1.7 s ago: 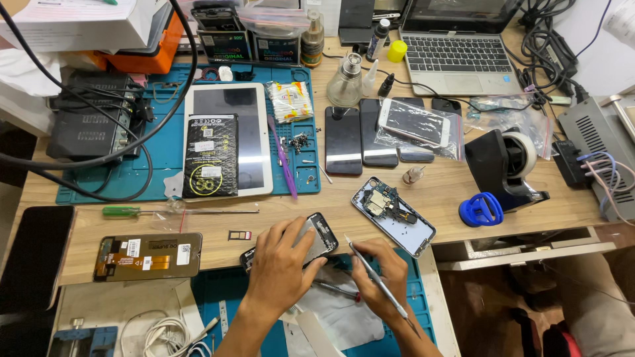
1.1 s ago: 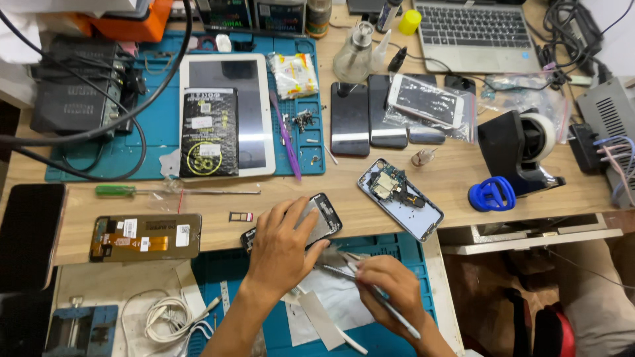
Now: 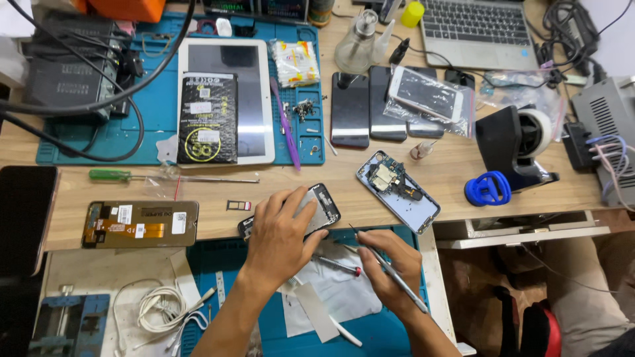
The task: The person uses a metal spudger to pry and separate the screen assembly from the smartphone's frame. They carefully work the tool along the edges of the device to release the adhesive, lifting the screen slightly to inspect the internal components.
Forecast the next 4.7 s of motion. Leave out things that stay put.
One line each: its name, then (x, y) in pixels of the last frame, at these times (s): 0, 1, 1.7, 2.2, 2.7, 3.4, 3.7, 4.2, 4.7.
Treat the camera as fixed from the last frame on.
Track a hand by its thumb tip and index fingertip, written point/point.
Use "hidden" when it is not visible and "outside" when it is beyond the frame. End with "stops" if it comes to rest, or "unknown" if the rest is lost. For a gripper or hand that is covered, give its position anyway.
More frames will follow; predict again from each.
silver metal spudger: (392, 273) (380, 264) (369, 265) (371, 262) (368, 268) (362, 263) (363, 264) (355, 248) (356, 247)
right hand: (361, 248)/(360, 236) (348, 229)/(346, 224) (348, 231)/(345, 227) (343, 224)/(345, 222) (345, 229)/(345, 227) (342, 224)/(341, 219) (342, 228)/(342, 221) (336, 215)/(336, 212) (333, 207)/(332, 206)

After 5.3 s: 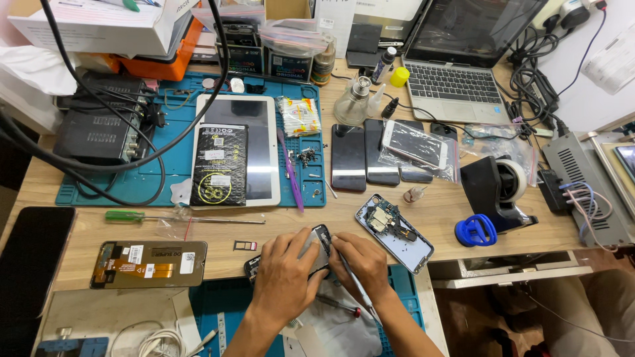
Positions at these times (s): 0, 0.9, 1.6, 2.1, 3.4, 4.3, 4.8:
silver metal spudger: (357, 284) (363, 284) (364, 282) (368, 276) (364, 272) (366, 265) (370, 249)
right hand: (334, 245)/(332, 243) (337, 246)/(337, 245) (336, 245)/(336, 245) (337, 243)/(336, 241) (334, 240)/(333, 238) (334, 239)/(333, 235) (334, 238)/(328, 229)

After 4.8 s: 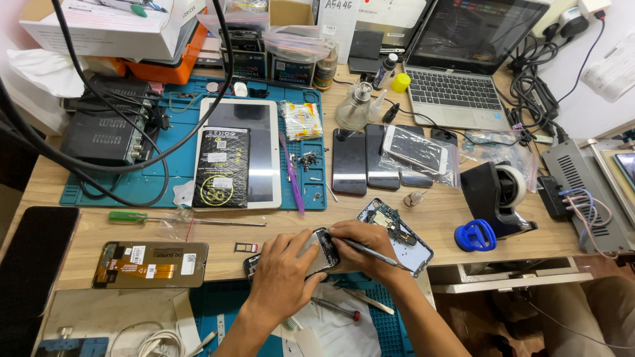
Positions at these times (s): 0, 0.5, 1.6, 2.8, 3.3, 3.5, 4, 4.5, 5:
silver metal spudger: (369, 252) (366, 240) (365, 238) (366, 266) (366, 263) (366, 263) (367, 263) (365, 258) (365, 256)

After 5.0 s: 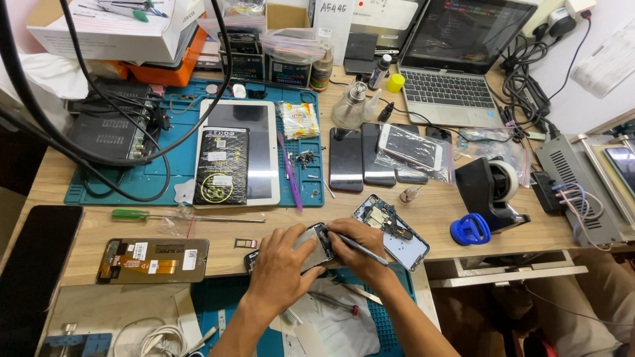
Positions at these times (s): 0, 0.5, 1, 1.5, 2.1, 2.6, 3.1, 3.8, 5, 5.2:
silver metal spudger: (361, 248) (362, 246) (363, 244) (358, 247) (353, 249) (360, 249) (366, 258) (372, 281) (366, 287) (363, 284)
left hand: (322, 269)/(316, 241) (323, 268)/(316, 240) (323, 268)/(316, 240) (322, 269)/(317, 239) (322, 268)/(317, 239) (323, 269)/(317, 242) (322, 269)/(317, 241) (325, 268)/(323, 224) (326, 268)/(315, 223) (325, 268)/(315, 224)
right hand: (329, 233)/(327, 225) (329, 233)/(325, 227) (331, 231)/(327, 225) (325, 234)/(323, 229) (322, 235)/(318, 232) (330, 232)/(326, 229) (336, 237)/(334, 233) (339, 251)/(338, 245) (342, 255)/(343, 253) (340, 252)/(341, 251)

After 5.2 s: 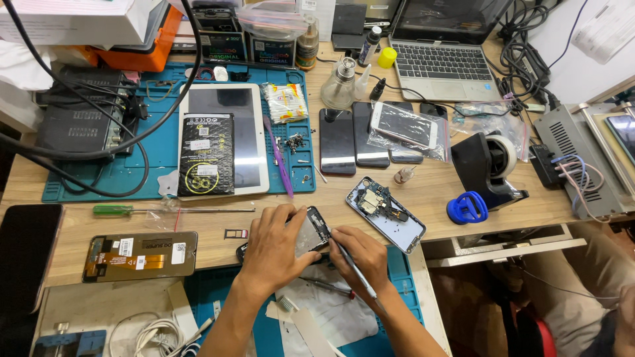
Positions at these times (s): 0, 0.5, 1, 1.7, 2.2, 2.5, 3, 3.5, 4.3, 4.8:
silver metal spudger: (356, 270) (352, 264) (353, 266) (347, 257) (349, 261) (349, 260) (347, 257) (346, 255) (351, 258) (353, 254)
right hand: (332, 239)/(333, 237) (325, 231)/(326, 231) (326, 235)/(327, 233) (321, 226)/(321, 226) (325, 231)/(324, 230) (324, 230)/(324, 229) (319, 224)/(321, 224) stops

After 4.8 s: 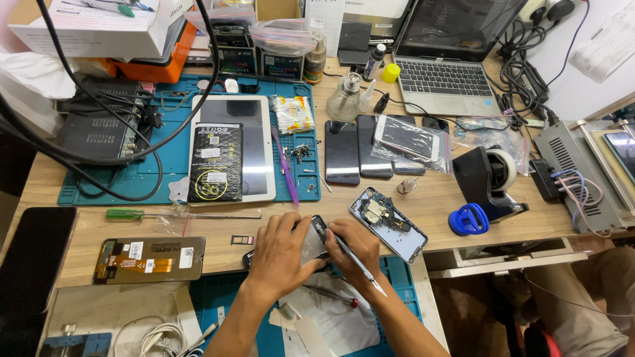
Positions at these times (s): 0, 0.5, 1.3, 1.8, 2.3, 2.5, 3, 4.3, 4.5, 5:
silver metal spudger: (357, 262) (359, 259) (360, 253) (362, 254) (367, 259) (369, 262) (375, 277) (354, 280) (353, 276) (370, 289)
right hand: (327, 231)/(328, 229) (329, 228)/(328, 228) (327, 225)/(326, 226) (330, 226)/(327, 228) (335, 231)/(332, 233) (336, 233)/(332, 235) (343, 245)/(340, 249) (332, 244)/(331, 245) (326, 236)/(327, 236) (345, 259)/(346, 255)

